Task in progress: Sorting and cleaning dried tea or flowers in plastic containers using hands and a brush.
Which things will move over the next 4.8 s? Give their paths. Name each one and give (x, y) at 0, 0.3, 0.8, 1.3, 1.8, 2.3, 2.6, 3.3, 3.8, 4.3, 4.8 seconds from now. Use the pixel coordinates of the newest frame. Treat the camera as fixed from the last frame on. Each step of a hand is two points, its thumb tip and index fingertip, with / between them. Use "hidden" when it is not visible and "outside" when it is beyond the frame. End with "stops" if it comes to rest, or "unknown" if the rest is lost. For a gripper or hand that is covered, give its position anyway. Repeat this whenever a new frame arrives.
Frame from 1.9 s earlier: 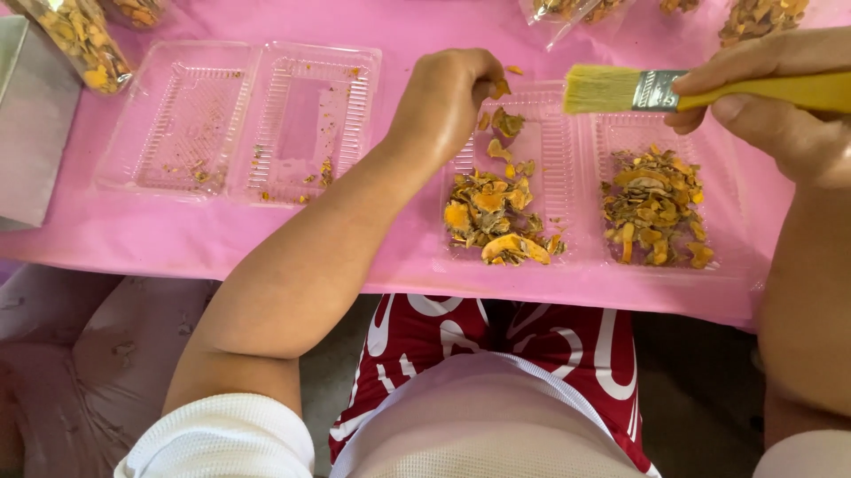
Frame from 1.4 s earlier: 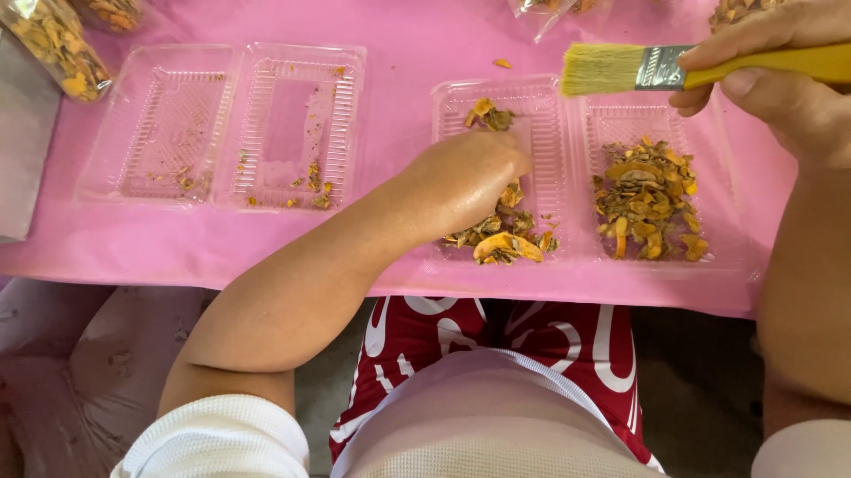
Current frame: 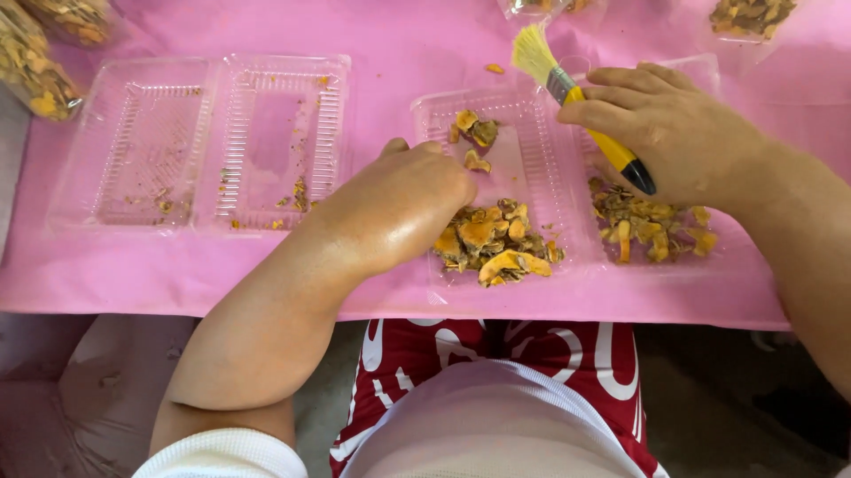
yellow-handled paintbrush: (585, 113) (594, 98) (670, 64) (682, 124) (671, 157) (703, 91) (745, 36) (733, 28) (712, 50) (715, 55) (708, 91)
clear clamshell container of dried slices: (569, 178) (573, 159) (580, 161) stops
broad knobbly dried slice: hidden hidden (500, 194) (517, 160) (509, 98) (555, 91) (503, 91) (489, 99) (478, 114) stops
small yellow dried slice: hidden hidden hidden hidden hidden hidden hidden hidden (530, 184) (519, 194) (511, 198)
left hand: (380, 215)/(424, 229) (411, 210)/(437, 224) (485, 204)/(453, 213) (514, 153)/(502, 168) (492, 96)/(506, 98) (522, 88)/(544, 70) (496, 84)/(499, 84) (483, 134)/(482, 123) (530, 206)/(535, 198) (512, 192)/(520, 195) (503, 186)/(555, 153)
right hand: (632, 163)/(565, 119) (610, 147)/(574, 106) (655, 105)/(626, 64) (718, 148)/(641, 119) (627, 190)/(634, 204) (781, 19)/(718, 20) (807, 31)/(766, 25) (766, 8)/(706, 18) (734, 35)/(682, 33) (729, 38)/(683, 29) (726, 78)/(673, 78)

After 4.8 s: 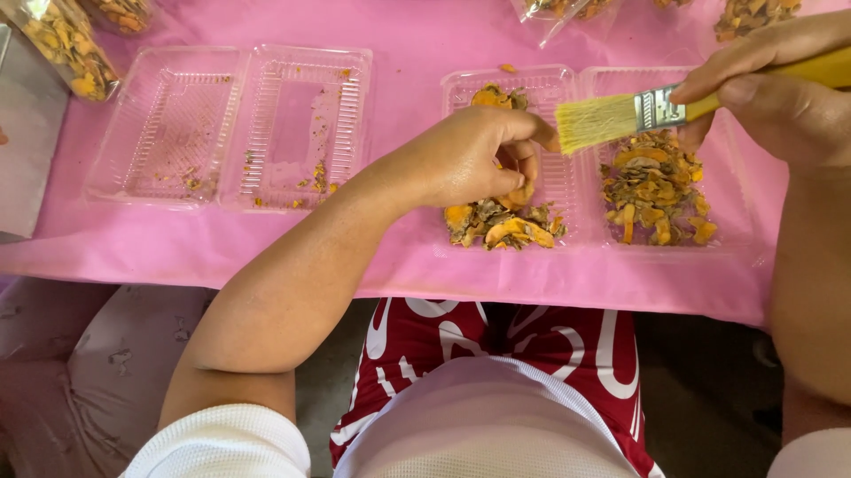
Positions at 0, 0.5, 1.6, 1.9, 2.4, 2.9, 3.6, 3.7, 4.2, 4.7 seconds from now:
yellow-handled paintbrush: (707, 97) (697, 104) (701, 102) (704, 98) (705, 97) (697, 105) (689, 147) (713, 87) (714, 99) (736, 86)
small yellow dried slice: (519, 194) (533, 165) (484, 79) hidden hidden hidden hidden hidden hidden hidden
round dark orange dried slice: hidden hidden hidden hidden (521, 208) (527, 208) (541, 125) (547, 111) (482, 104) (479, 111)
long curved orange dried slice: (505, 230) (505, 230) (505, 230) (505, 230) (505, 230) (505, 230) (505, 230) (505, 230) (505, 230) (535, 240)
left hand: (511, 182)/(562, 153) (526, 157)/(553, 133) (488, 75)/(499, 47) (481, 109)/(515, 83) (522, 223)/(478, 213) (502, 204)/(490, 215) (527, 134)/(530, 140) (536, 119)/(538, 121) (445, 106)/(463, 107) (536, 243)/(537, 239)
right hand: (724, 85)/(675, 84) (705, 104)/(658, 100) (698, 96)/(655, 101) (702, 88)/(663, 92) (719, 81)/(672, 81) (690, 97)/(652, 97) (663, 160)/(635, 167) (715, 94)/(664, 87) (741, 78)/(696, 76) (781, 76)/(719, 68)

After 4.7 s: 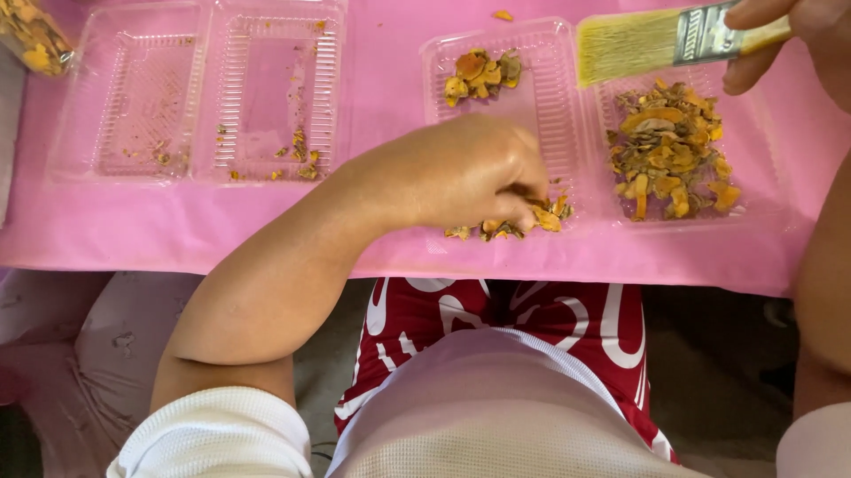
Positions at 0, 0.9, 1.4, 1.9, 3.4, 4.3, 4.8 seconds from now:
yellow-handled paintbrush: (761, 27) (744, 65) (703, 246) (644, 202) (633, 235) (586, 279) (687, 233)
long curved orange dried slice: (532, 212) (538, 164) (538, 179) (512, 93) (464, 67) stops
brownish dried slice: hidden hidden hidden hidden (511, 159) (515, 151) (494, 85)
left hand: (535, 216)/(536, 210) (508, 166)/(559, 136) (518, 196)/(525, 124) (483, 114)/(500, 63) (494, 155)/(491, 182) (510, 161)/(522, 164) (481, 93)/(489, 100)
right hand: (815, 11)/(741, 7) (746, 73)/(692, 72) (714, 224)/(684, 209) (630, 212)/(626, 185) (598, 239)/(615, 209) (562, 278)/(560, 243) (657, 219)/(667, 194)

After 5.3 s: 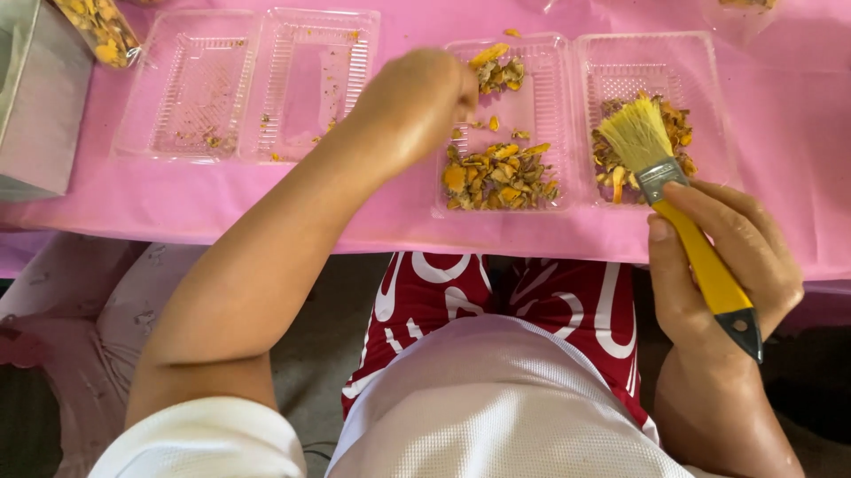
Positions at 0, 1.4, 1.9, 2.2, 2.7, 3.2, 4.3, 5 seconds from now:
yellow-handled paintbrush: (683, 223) (591, 265) (665, 247) (655, 246) (653, 248) (629, 222) (662, 251) (588, 266)
flat tan dried slice: hidden (509, 119) (492, 66) hidden hidden hidden hidden hidden
small yellow dried slice: hidden hidden hidden hidden (506, 141) (535, 143) hidden hidden
left hand: (454, 97)/(470, 118) (503, 119)/(514, 101) (458, 78)/(481, 67) (466, 123)/(514, 131) (470, 141)/(500, 151) (525, 152)/(529, 154) (468, 177)/(491, 202) (520, 147)/(521, 165)
right hand: (658, 209)/(672, 191) (570, 261)/(554, 248) (640, 236)/(643, 221) (635, 237)/(640, 221) (632, 236)/(636, 220) (610, 214)/(616, 188) (640, 238)/(642, 223) (574, 264)/(560, 246)

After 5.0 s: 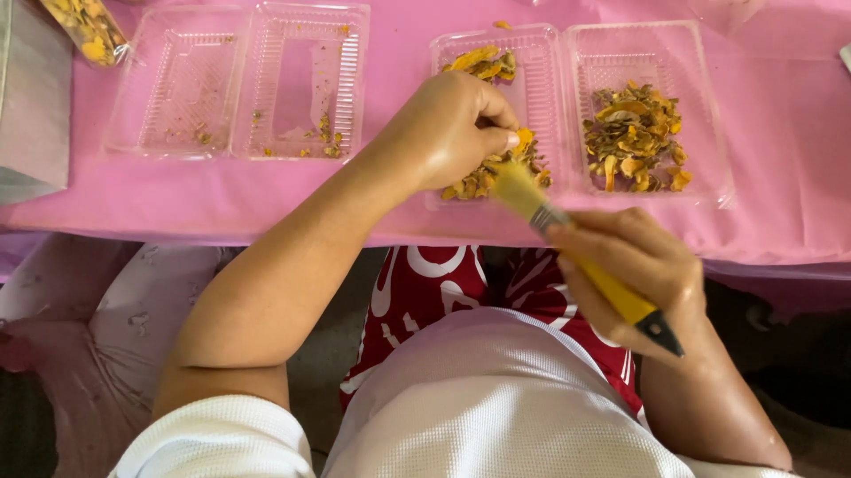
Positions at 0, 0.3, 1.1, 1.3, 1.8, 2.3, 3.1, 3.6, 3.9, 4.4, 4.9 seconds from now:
yellow-handled paintbrush: (582, 255) (673, 205) (662, 223) (663, 225) (576, 236) (662, 207) (665, 213) (571, 237) (647, 190) (639, 206) (644, 211)
small orange dried slice: (523, 138) (507, 76) (466, 65) (466, 65) hidden hidden hidden hidden hidden hidden hidden
thin tan dried slice: hidden hidden hidden hidden (522, 123) (484, 50) (468, 68) hidden hidden hidden hidden
small yellow dried slice: hidden hidden hidden hidden hidden hidden hidden (513, 129) (522, 136) (483, 40) hidden
left hand: (513, 139)/(514, 157) (500, 80)/(502, 104) (468, 157)/(475, 185) (469, 146)/(476, 175) (514, 128)/(519, 132) (426, 61)/(456, 58) (453, 137)/(469, 168) (512, 120)/(515, 126) (522, 134)/(527, 133) (491, 39)/(494, 37) (449, 63)/(468, 83)
right hand: (568, 254)/(554, 236) (647, 202)/(669, 175) (634, 218)/(650, 196) (636, 220)/(652, 200) (555, 248)/(538, 231) (628, 204)/(650, 179) (636, 206)/(656, 186) (556, 231)/(546, 207) (620, 188)/(629, 162) (613, 204)/(621, 179) (621, 207)/(630, 182)

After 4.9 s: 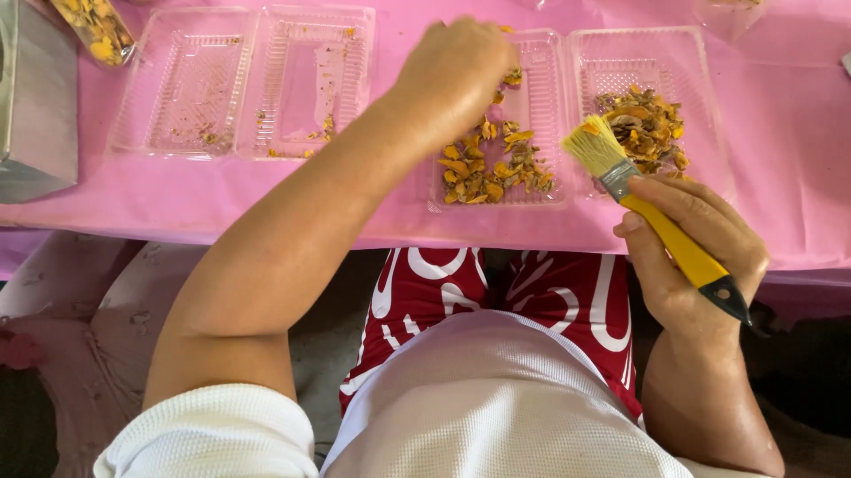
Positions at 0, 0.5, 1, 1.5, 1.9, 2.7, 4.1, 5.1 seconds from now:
yellow-handled paintbrush: (652, 216) (652, 221) (682, 189) (619, 215) (631, 224) (660, 225) (631, 201) (611, 198)
oval orange dried slice: (520, 135) (525, 129) (531, 122) (543, 123) (537, 79) hidden hidden hidden
left hand: (457, 65)/(476, 86) (478, 144)/(498, 157) (515, 124)/(526, 142) (535, 137)/(543, 132) (528, 98)/(537, 88) (488, 126)/(474, 129) (524, 72)/(531, 76) (468, 137)/(491, 159)
right hand: (628, 211)/(638, 187) (627, 217)/(639, 190) (674, 183)/(647, 172) (583, 227)/(584, 189) (602, 231)/(602, 200) (638, 221)/(650, 183) (606, 205)/(606, 171) (597, 194)/(595, 173)

